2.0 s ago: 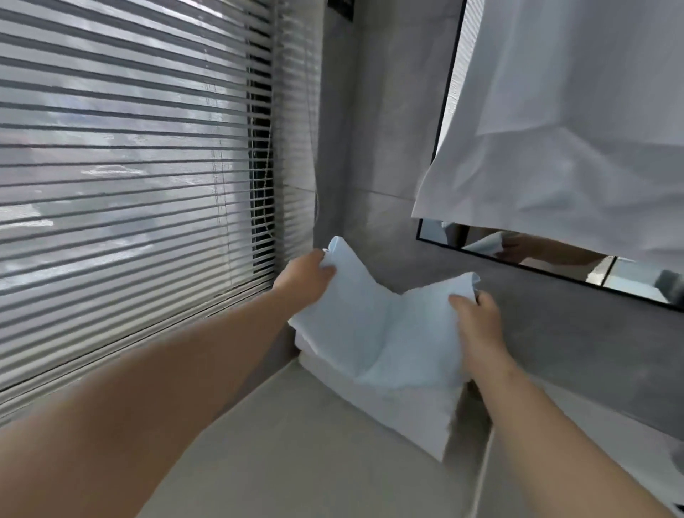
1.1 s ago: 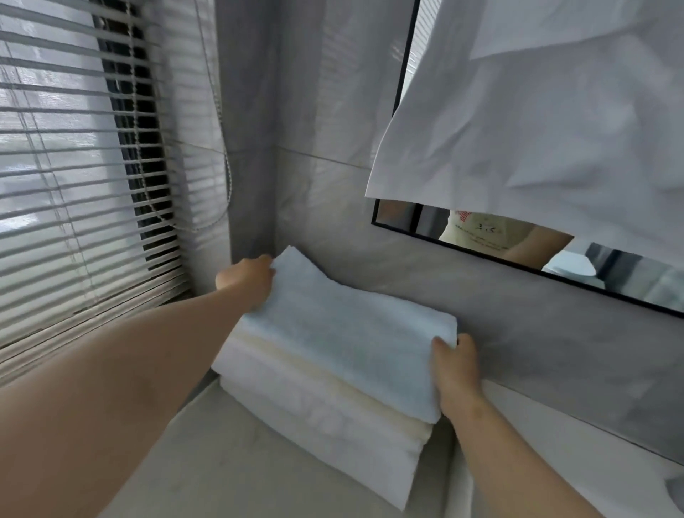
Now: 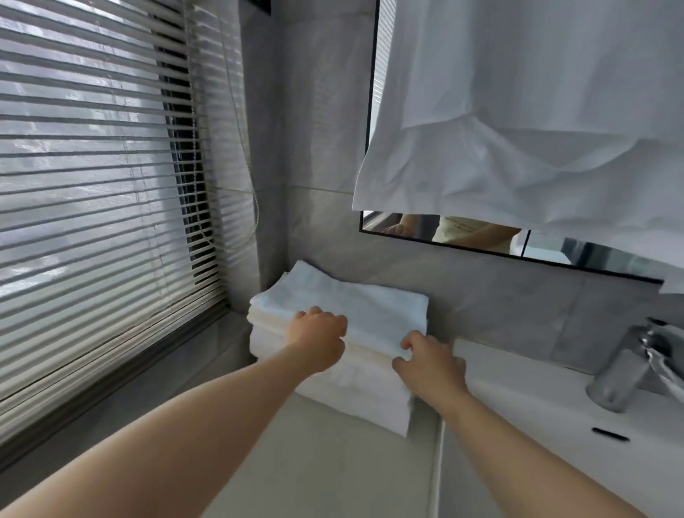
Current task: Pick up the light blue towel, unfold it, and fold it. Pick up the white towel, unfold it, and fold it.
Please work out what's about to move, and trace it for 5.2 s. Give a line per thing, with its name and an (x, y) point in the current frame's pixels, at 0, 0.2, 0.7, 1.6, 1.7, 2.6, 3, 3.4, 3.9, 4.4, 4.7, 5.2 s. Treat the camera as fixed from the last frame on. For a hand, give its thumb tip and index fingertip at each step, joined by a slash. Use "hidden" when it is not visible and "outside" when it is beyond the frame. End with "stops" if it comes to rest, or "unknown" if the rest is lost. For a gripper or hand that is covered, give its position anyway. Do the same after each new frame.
left hand: (334, 327)/(342, 323) (335, 377)/(345, 363) outside outside outside outside outside outside outside outside outside outside
right hand: (396, 350)/(402, 339) (384, 398)/(389, 380) outside outside outside outside outside outside outside outside outside unknown

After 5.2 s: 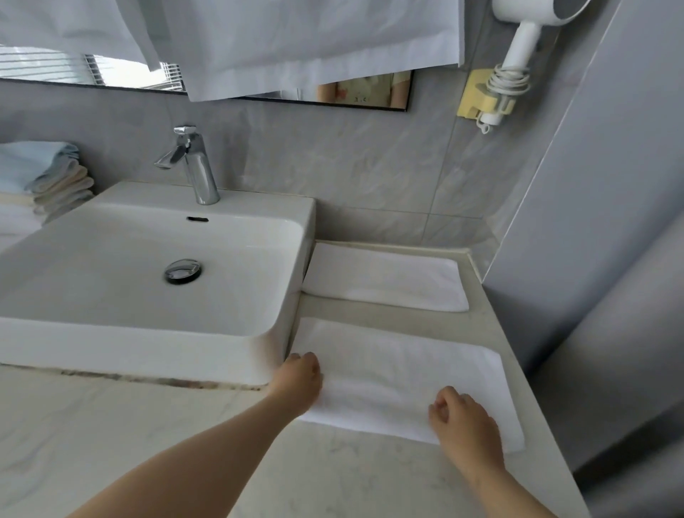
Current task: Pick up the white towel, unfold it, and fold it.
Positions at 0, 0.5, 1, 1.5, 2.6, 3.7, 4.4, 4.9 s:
white folded towel: (404, 380) (397, 383) (396, 383) (327, 295) outside outside (18, 173) (24, 176)
left hand: (318, 367)/(317, 369) (305, 384)/(300, 358) (322, 375)/(308, 372) (257, 285)/(239, 296) outside outside outside outside
right hand: (429, 399)/(437, 409) (458, 403)/(485, 403) (463, 397)/(486, 382) (372, 280)/(394, 267) outside outside (23, 150)/(50, 142) (42, 167)/(54, 161)

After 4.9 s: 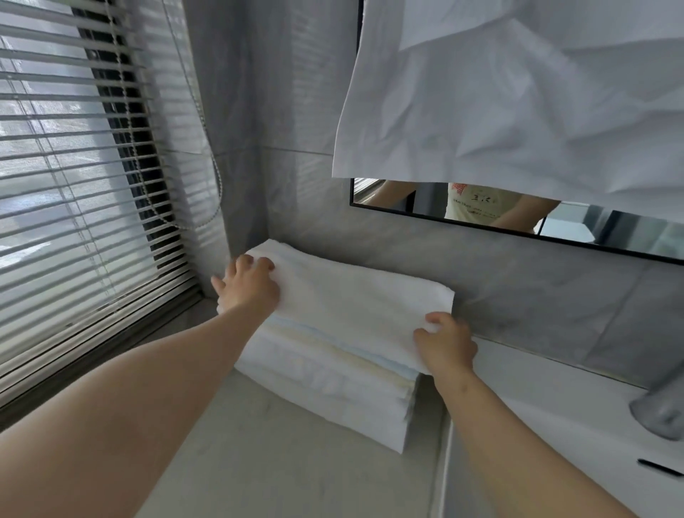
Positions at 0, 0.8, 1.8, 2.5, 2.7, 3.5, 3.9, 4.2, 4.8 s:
white folded towel: (347, 304) (340, 284) stops
left hand: (257, 279)/(270, 261) (428, 454)/(416, 414) unknown
right hand: (422, 329)/(424, 316) (471, 478)/(464, 435) unknown

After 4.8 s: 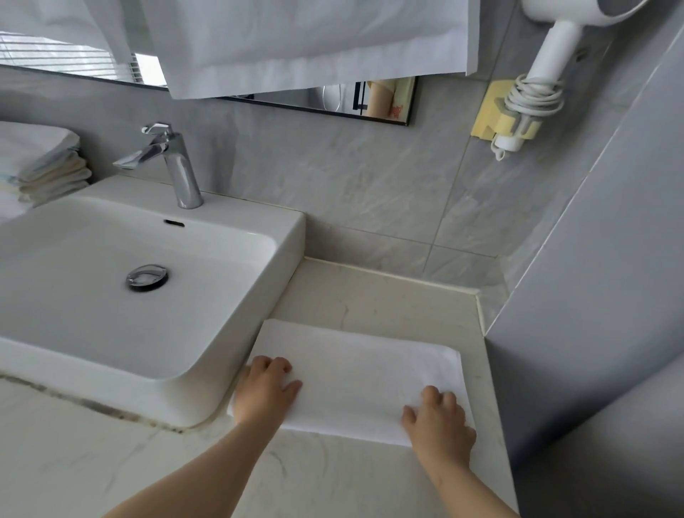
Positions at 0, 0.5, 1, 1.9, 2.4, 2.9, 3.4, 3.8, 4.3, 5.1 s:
white folded towel: (355, 382) (356, 381) (350, 383) (270, 296) (32, 285) outside outside outside outside outside
left hand: (296, 374)/(284, 359) (303, 377)/(249, 339) (285, 368)/(270, 354) (140, 277)/(133, 279) outside outside outside outside outside outside
right hand: (407, 399)/(423, 392) (406, 402)/(425, 393) (411, 402)/(429, 379) (336, 297)/(350, 287) (102, 276)/(112, 275) outside outside outside outside/(4, 107) (20, 140)/(47, 153)

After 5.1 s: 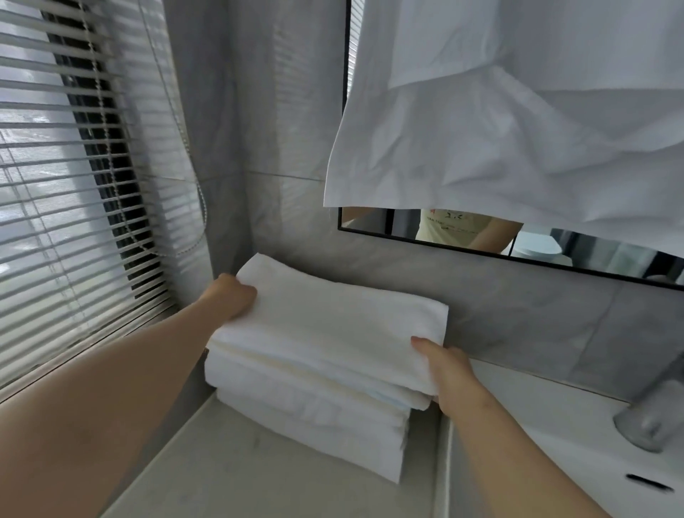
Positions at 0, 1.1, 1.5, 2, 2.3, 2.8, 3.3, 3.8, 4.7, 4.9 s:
light blue towel: (347, 375) (347, 375) (347, 375) (347, 375) (347, 375) (347, 375) (347, 375) (347, 375) (310, 372) (301, 377)
white folded towel: (342, 366) (342, 366) (342, 366) (313, 358) (315, 328) (311, 356) (314, 363) (289, 353) (318, 353) (309, 357)
white folded towel: (337, 320) (327, 322) (327, 320) (328, 317) (330, 298) (324, 318) (320, 317) (317, 315) (315, 309) (316, 315)
left hand: (243, 292)/(232, 289) (222, 303)/(210, 314) (226, 291)/(211, 301) (240, 279)/(230, 300) (234, 252)/(228, 265) (240, 295)/(228, 295) (240, 297)/(211, 321) (330, 327)/(322, 359) (319, 309)/(309, 339) (296, 303)/(287, 330)
right hand: (408, 337)/(415, 344) (420, 351)/(421, 350) (418, 350)/(422, 361) (410, 338)/(407, 348) (407, 327)/(404, 326) (397, 343)/(396, 341) (403, 352)/(406, 370) (406, 358)/(403, 380) (389, 326)/(392, 333) (394, 336)/(389, 344)

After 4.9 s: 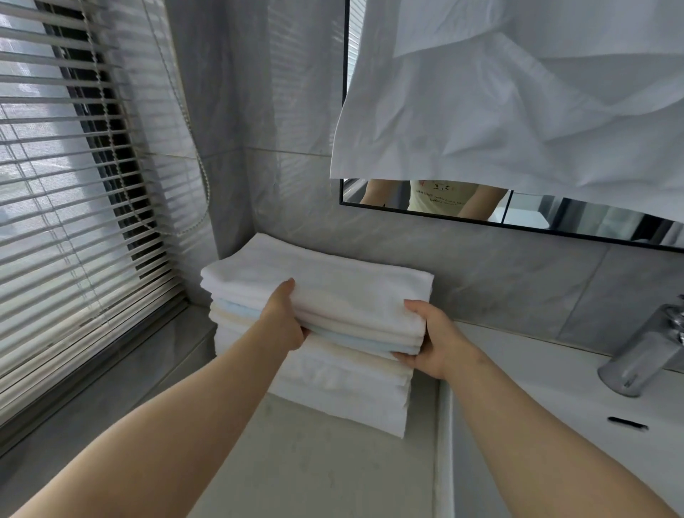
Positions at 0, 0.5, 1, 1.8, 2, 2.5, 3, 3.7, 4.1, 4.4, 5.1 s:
light blue towel: (321, 334) (318, 324) (317, 335) (318, 348) (314, 337) (317, 343) (321, 344) (303, 333) (303, 331) (296, 332) (293, 331)
white folded towel: (321, 323) (318, 316) (318, 329) (318, 339) (314, 328) (318, 333) (321, 333) (308, 324) (308, 322) (301, 322) (301, 323)
left hand: (302, 276)/(295, 302) (257, 262)/(237, 279) (260, 275)/(235, 290) (278, 282)/(259, 298) (288, 278)/(274, 300) (300, 289)/(281, 310) (291, 285)/(283, 311) (378, 317)/(368, 342) (361, 305)/(345, 336) (354, 305)/(339, 332) (350, 296)/(324, 326)
right hand: (398, 303)/(393, 310) (385, 295)/(387, 295) (387, 310)/(389, 309) (389, 328)/(390, 330) (393, 308)/(396, 308) (398, 314)/(405, 320) (418, 310)/(402, 329) (407, 315)/(398, 342) (391, 307)/(390, 313) (393, 332)/(396, 360) (399, 302)/(395, 316)

